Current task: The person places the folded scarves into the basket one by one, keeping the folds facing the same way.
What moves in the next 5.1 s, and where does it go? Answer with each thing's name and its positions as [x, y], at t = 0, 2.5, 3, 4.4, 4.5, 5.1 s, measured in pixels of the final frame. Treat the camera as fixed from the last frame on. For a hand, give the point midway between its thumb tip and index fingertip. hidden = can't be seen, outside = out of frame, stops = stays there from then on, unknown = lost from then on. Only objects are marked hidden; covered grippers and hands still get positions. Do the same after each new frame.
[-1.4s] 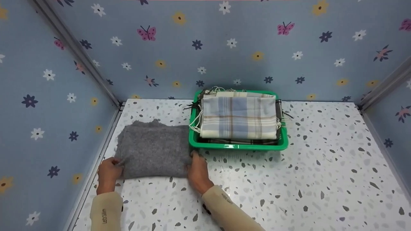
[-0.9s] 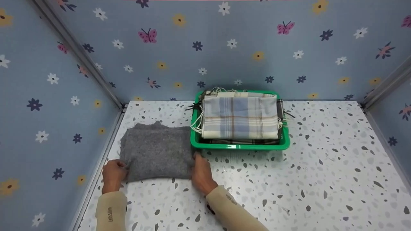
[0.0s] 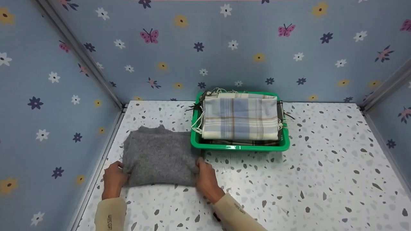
folded gray scarf: [161, 158] [167, 167] [169, 170] [174, 175] [174, 175] [177, 175]
left hand: [121, 167] [122, 174] [124, 176] unknown
right hand: [195, 167] [201, 180] [203, 184] [206, 183] [208, 176] [207, 152]

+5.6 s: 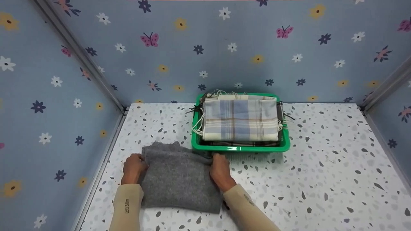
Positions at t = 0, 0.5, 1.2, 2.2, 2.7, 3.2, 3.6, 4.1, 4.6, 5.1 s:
folded gray scarf: [180, 179] [185, 182] [193, 186] [209, 187] [219, 187] [225, 186] [228, 186] [230, 187] [233, 186] [236, 187]
left hand: [141, 161] [145, 166] [152, 168] [167, 167] [175, 166] [179, 166] [182, 166] [185, 166] [187, 166] [190, 166]
right hand: [209, 158] [215, 161] [223, 164] [239, 164] [249, 162] [254, 163] [257, 162] [260, 163] [262, 163] [265, 164]

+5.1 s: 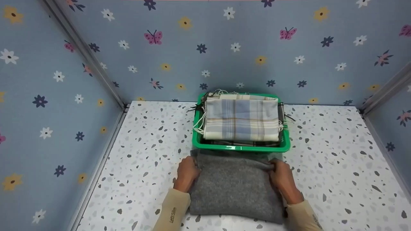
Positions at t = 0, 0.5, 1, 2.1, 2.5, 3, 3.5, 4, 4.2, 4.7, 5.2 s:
left hand: [191, 165] [192, 165] [196, 165] [197, 158] [199, 153] stops
right hand: [265, 164] [267, 164] [269, 163] [271, 163] [272, 160] [271, 160] [271, 161] [271, 163] [273, 163] [277, 165] [279, 164]

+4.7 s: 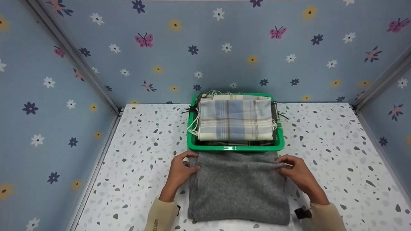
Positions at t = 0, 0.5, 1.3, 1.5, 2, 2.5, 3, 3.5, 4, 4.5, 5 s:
folded gray scarf: [238, 187] [238, 185] [237, 184] [237, 184] [239, 182] [243, 166] [245, 158] [245, 151] [245, 144] [246, 138] [246, 128]
left hand: [195, 158] [194, 156] [195, 156] [194, 156] [193, 158] [191, 150] [193, 141] [193, 135] [193, 129] [194, 122] [193, 110]
right hand: [272, 164] [274, 163] [268, 162] [270, 164] [277, 165] [286, 156] [289, 145] [289, 137] [289, 130] [289, 122] [289, 110]

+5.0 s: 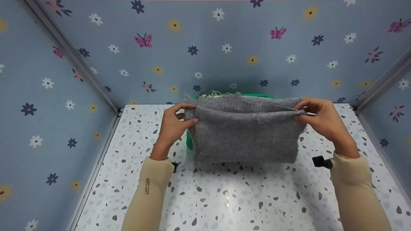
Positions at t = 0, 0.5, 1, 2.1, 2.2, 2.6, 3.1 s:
folded gray scarf: [246, 130] [244, 122] [241, 116] [238, 118] [237, 118] stops
left hand: [192, 111] [190, 102] [189, 96] [202, 107] [203, 109] [203, 110] [201, 112]
right hand: [289, 111] [288, 102] [283, 97] [260, 106] [258, 108] [255, 108] [255, 110]

